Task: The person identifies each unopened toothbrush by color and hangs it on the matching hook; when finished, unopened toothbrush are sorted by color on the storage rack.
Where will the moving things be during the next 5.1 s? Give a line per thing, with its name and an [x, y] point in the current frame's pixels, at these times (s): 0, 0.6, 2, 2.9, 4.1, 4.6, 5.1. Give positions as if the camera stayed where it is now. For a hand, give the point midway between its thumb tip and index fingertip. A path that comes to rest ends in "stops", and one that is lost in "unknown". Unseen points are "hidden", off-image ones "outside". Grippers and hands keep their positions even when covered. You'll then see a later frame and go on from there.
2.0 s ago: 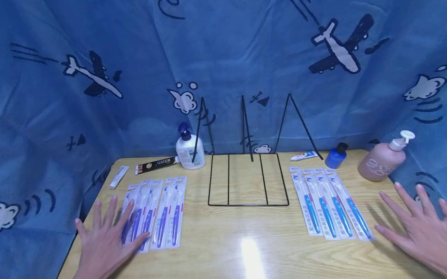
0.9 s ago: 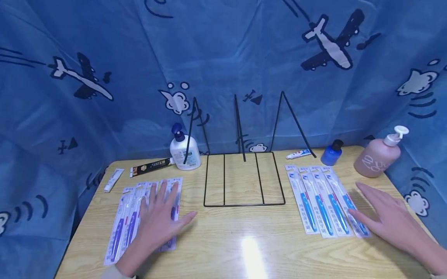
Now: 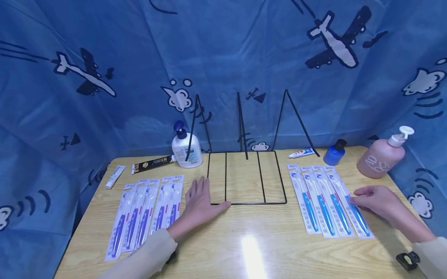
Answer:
packaged blue toothbrush: [350, 202] [352, 201] [317, 187] [288, 129] [286, 120] stops
right hand: [348, 194] [346, 195] [314, 184] [283, 132] [321, 163] [333, 196] [337, 203]

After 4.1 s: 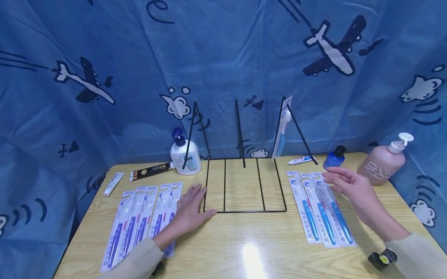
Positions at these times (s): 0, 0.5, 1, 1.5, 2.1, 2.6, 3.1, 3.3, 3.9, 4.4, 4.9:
packaged blue toothbrush: [337, 211] [336, 210] [343, 212] [341, 221] [341, 193] [321, 197] [303, 161] [293, 144] [294, 129] stops
right hand: [320, 170] [334, 203] [338, 210] [335, 208] [333, 193] [316, 199] [296, 172] [288, 156] [292, 145] [309, 169] [320, 205]

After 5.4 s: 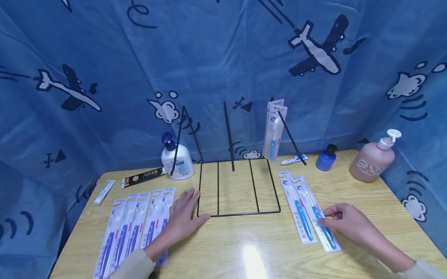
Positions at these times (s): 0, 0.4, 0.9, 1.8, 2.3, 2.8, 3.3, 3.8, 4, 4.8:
packaged blue toothbrush: [317, 214] [332, 225] [317, 221] [313, 204] [296, 175] [280, 144] [276, 141] stops
packaged blue toothbrush: [298, 208] [298, 208] [298, 208] [298, 208] [298, 208] [298, 208] [298, 208] [297, 210] [298, 209] [302, 231]
right hand: [317, 212] [324, 213] [314, 208] [313, 201] [292, 180] [277, 153] [286, 155] [297, 192] [295, 203] [296, 215]

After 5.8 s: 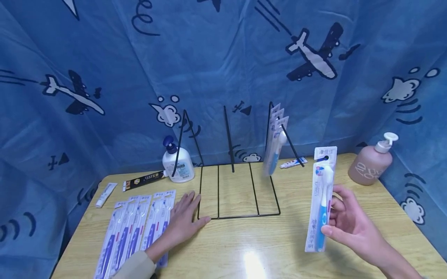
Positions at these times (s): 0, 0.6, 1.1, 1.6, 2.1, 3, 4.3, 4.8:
packaged blue toothbrush: [321, 200] [295, 188] [280, 155] stops
packaged purple toothbrush: [111, 241] [111, 241] [111, 241] [111, 241] [111, 241] [111, 241] [107, 243] [104, 231]
right hand: [317, 203] [295, 192] [279, 168] [283, 186] [261, 201] [248, 194] stops

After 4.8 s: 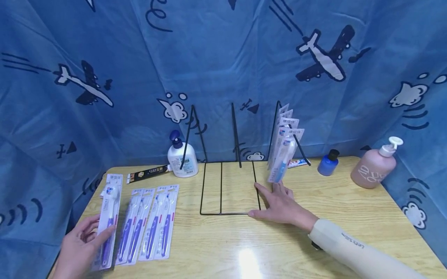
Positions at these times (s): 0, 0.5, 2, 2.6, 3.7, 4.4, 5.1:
packaged purple toothbrush: [108, 222] [149, 199] [192, 145] [196, 135] stops
packaged purple toothbrush: [128, 226] [128, 226] [128, 226] [128, 226] hidden [127, 226] [114, 230]
left hand: [117, 215] [156, 201] [196, 152] [201, 142] [161, 164] [131, 207] [127, 222]

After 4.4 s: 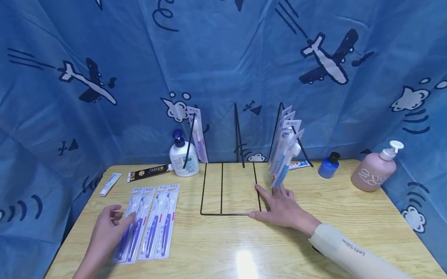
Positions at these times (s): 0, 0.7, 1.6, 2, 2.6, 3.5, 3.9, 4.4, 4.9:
packaged purple toothbrush: [129, 224] [115, 228] [151, 201] [178, 205] [191, 177] [196, 143] stops
left hand: [132, 205] [127, 220] [159, 202] [183, 210] [194, 183] [198, 154] [185, 158] [152, 182] [143, 212]

